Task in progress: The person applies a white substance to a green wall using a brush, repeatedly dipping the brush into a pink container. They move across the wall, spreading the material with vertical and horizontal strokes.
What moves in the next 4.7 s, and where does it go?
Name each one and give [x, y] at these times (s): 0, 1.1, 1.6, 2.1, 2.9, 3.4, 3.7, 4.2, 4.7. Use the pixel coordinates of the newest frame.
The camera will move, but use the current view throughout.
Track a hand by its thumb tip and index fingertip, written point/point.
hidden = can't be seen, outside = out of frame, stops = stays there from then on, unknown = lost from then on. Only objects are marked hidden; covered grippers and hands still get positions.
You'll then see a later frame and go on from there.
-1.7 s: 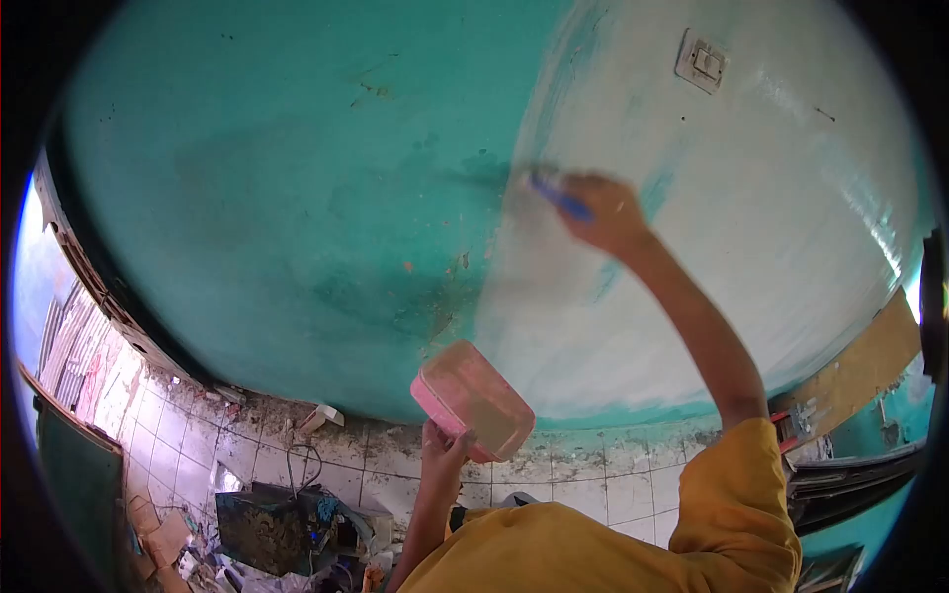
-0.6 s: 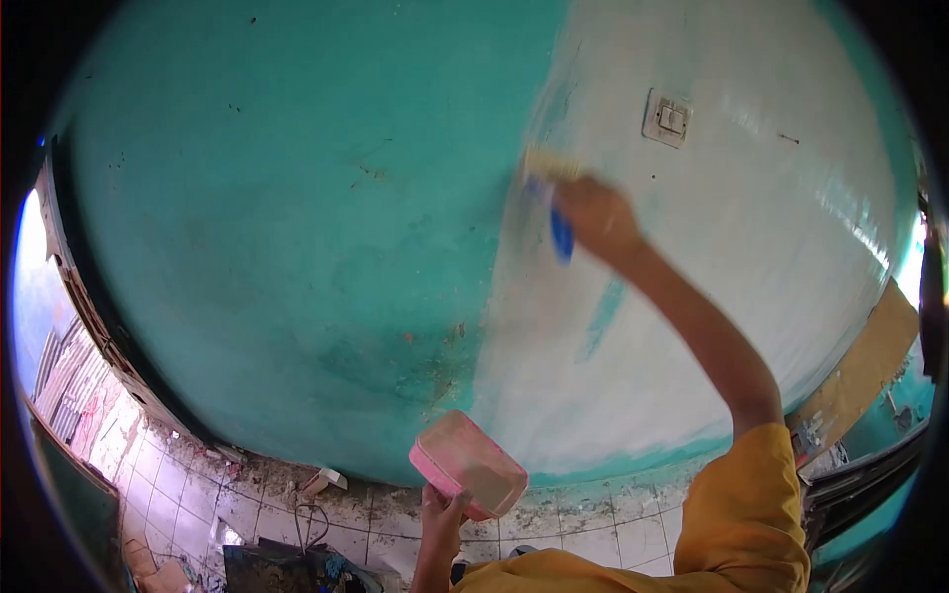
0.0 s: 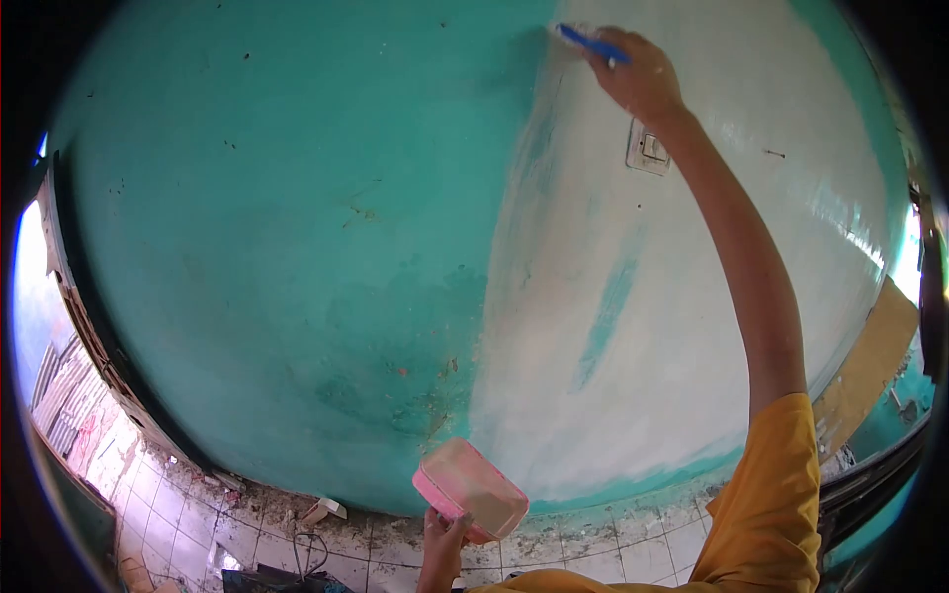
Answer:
pink plastic container: [470, 491] [470, 493] [462, 500] [443, 480] [532, 457] [606, 461] [624, 471] [604, 455] [563, 429]
blue-handled paintbrush: [584, 42] [502, 327] [504, 313] [525, 423] [601, 487] [688, 471] [706, 451] [757, 205] [672, 17]
left hand: [467, 513]/[451, 500] [469, 517]/[452, 503] [466, 524]/[450, 509] [450, 503]/[431, 491] [549, 502]/[514, 467] [616, 495]/[589, 475] [629, 495]/[602, 486] [611, 479]/[582, 463] [564, 455]/[544, 443]
right hand: [586, 44]/[595, 34] [517, 334]/[499, 319] [518, 316]/[496, 294] [513, 427]/[512, 412] [588, 490]/[590, 480] [679, 471]/[681, 462] [703, 448]/[701, 446] [746, 203]/[749, 191] [675, 19]/[665, 3]

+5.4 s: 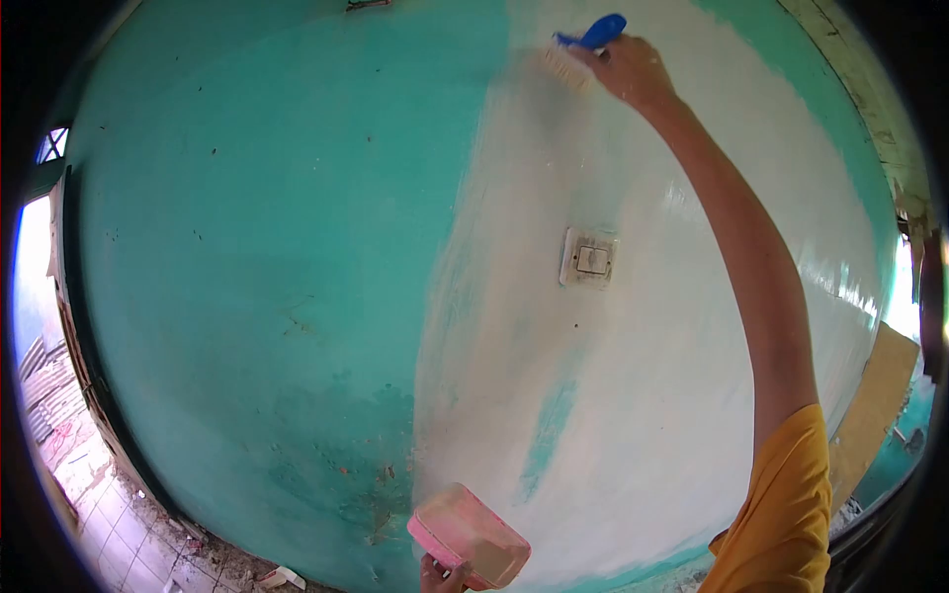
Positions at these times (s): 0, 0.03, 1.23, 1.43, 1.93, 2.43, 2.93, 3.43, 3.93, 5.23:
pink plastic container: [469, 537] [469, 537] [449, 538] [453, 537] [472, 532] [485, 538] [479, 551] [475, 579] outside [399, 551]
blue-handled paintbrush: [581, 44] [583, 40] [579, 227] [609, 120] [607, 213] [604, 165] [559, 172] [559, 148] [512, 364] [468, 575]
left hand: [460, 548]/[447, 535] [459, 549]/[447, 536] [439, 563]/[430, 546] [442, 560]/[433, 542] [467, 558]/[459, 541] [481, 562]/[466, 546] [480, 574]/[461, 558] outside/[457, 584] outside outside/[383, 562]
right hand: [565, 56]/[594, 58] [569, 43]/[595, 45] [582, 237]/[574, 230] [601, 125]/[597, 112] [609, 214]/[610, 200] [613, 173]/[612, 156] [570, 179]/[560, 162] [557, 159]/[585, 163] [521, 379]/[514, 357] [450, 578]/[458, 570]

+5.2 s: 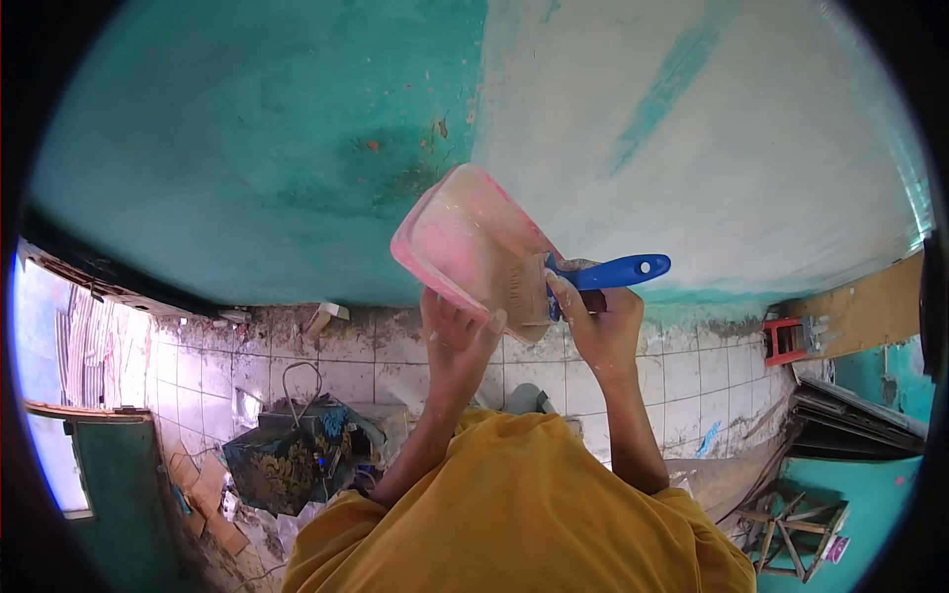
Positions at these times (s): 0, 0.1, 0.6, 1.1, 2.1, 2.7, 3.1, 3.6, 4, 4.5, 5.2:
pink plastic container: [472, 248] [475, 254] [485, 254] [484, 257] [469, 282] [464, 278] [443, 271] [445, 271] [442, 271] [456, 276] [429, 277]
blue-handled paintbrush: [578, 280] [578, 282] [609, 296] [732, 142] hidden hidden [607, 121] hidden outside hidden [645, 4]
left hand: [497, 316]/[448, 269] [506, 325]/[451, 272] [506, 329]/[452, 276] [492, 315]/[444, 270] [479, 334]/[435, 290] [472, 331]/[433, 293] [450, 324]/[416, 287] [446, 318]/[414, 287] [435, 319]/[410, 285] [456, 324]/[427, 293] [432, 323]/[406, 290]
right hand: [553, 286]/[562, 272] [557, 283]/[566, 271] [594, 282]/[611, 302] [711, 124]/[725, 128] unknown

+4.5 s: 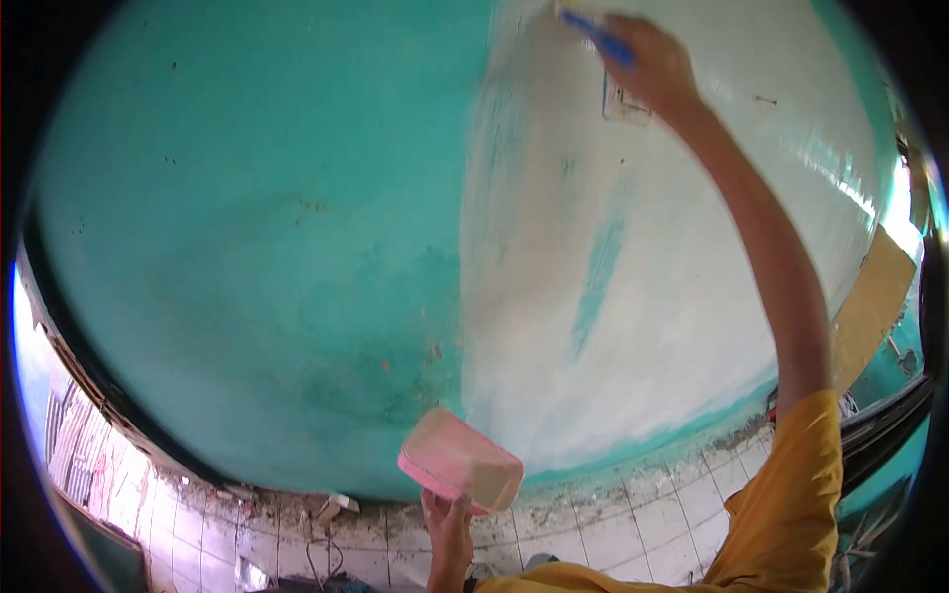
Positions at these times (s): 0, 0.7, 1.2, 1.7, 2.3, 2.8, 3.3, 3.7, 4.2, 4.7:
pink plastic container: [461, 461] [441, 463] [431, 470] [427, 473] [477, 463] [567, 463] [642, 474] [663, 475] [636, 465] [679, 460]
blue-handled paintbrush: [590, 33] [554, 246] [519, 379] [516, 403] [604, 454] [629, 492] [713, 489] [736, 470] [718, 463] [711, 449]
left hand: [466, 495]/[440, 476] [447, 495]/[424, 474] [436, 501]/[412, 483] [431, 504]/[410, 484] [486, 498]/[454, 472] [576, 506]/[544, 472] [651, 508]/[622, 487] [674, 502]/[645, 485] [643, 492]/[616, 476] [695, 477]/[666, 473]
right hand: [597, 46]/[599, 25] [563, 246]/[549, 221] [533, 384]/[509, 368] [524, 410]/[513, 393] [611, 451]/[612, 449] [617, 494]/[626, 487] [705, 489]/[709, 484] [729, 469]/[728, 469] [731, 458]/[724, 456] [711, 438]/[706, 447]

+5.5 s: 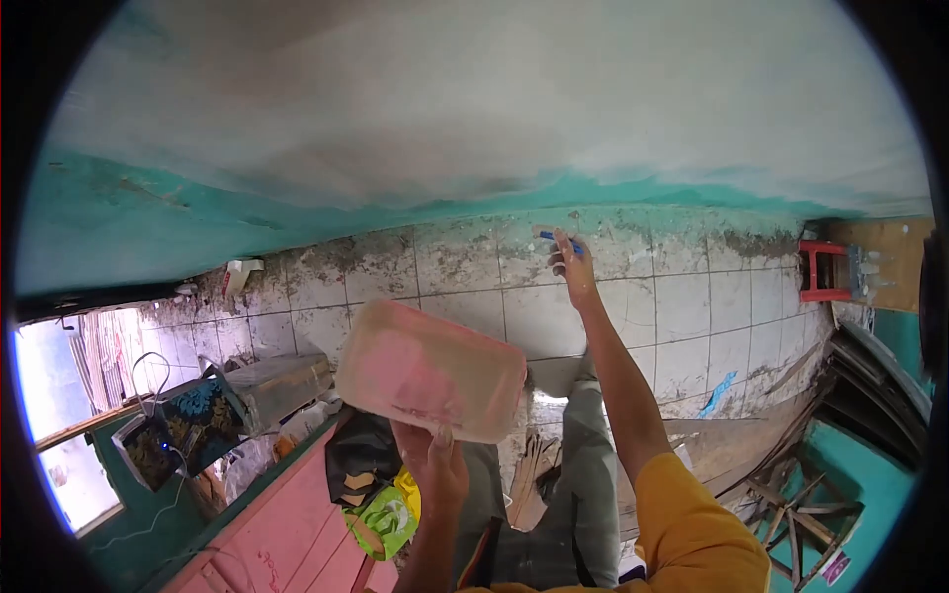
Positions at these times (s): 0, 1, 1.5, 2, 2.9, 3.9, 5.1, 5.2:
pink plastic container: [430, 371] [436, 387] [435, 387] [432, 375] [432, 389] [445, 388] [457, 392] [459, 392]
blue-handled paintbrush: [555, 237] [529, 202] [548, 190] [532, 211] [535, 202] [546, 203] [554, 208] [559, 198]
left hand: [447, 429]/[407, 384] [447, 426]/[421, 402] [448, 428]/[420, 403] [439, 409]/[417, 391] [444, 427]/[417, 406] [457, 425]/[428, 404] [472, 430]/[447, 408] [472, 432]/[446, 409]
right hand: [559, 230]/[556, 240] [529, 200]/[526, 209] [551, 219]/[544, 217] [533, 224]/[531, 231] [539, 222]/[535, 226] [550, 224]/[543, 229] [560, 220]/[555, 227] [567, 212]/[560, 226]

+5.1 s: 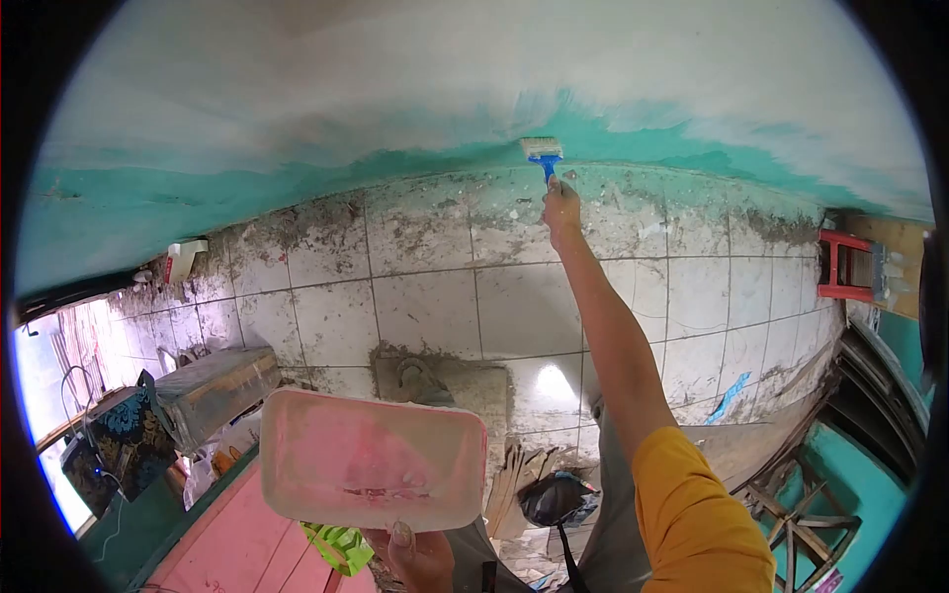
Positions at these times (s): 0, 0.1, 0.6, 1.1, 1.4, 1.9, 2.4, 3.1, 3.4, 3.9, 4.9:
pink plastic container: [372, 460] [372, 464] [351, 473] [354, 472] [342, 465] [303, 428] [282, 496] hidden hidden hidden hidden
blue-handled paintbrush: [544, 159] [552, 138] [567, 122] [530, 132] [541, 103] [512, 175] [720, 330] hidden hidden hidden hidden
left hand: [391, 529]/[359, 481] [389, 538]/[355, 487] [376, 545]/[343, 493] [377, 546]/[343, 494] [356, 538]/[326, 484] [305, 494]/[294, 444] outside/[256, 495] unknown
right hand: [553, 176]/[546, 185] [565, 159]/[553, 181] [570, 160]/[560, 163] [544, 151]/[531, 170] [549, 157]/[531, 159] [518, 198]/[507, 211] [785, 381]/[743, 360] unknown

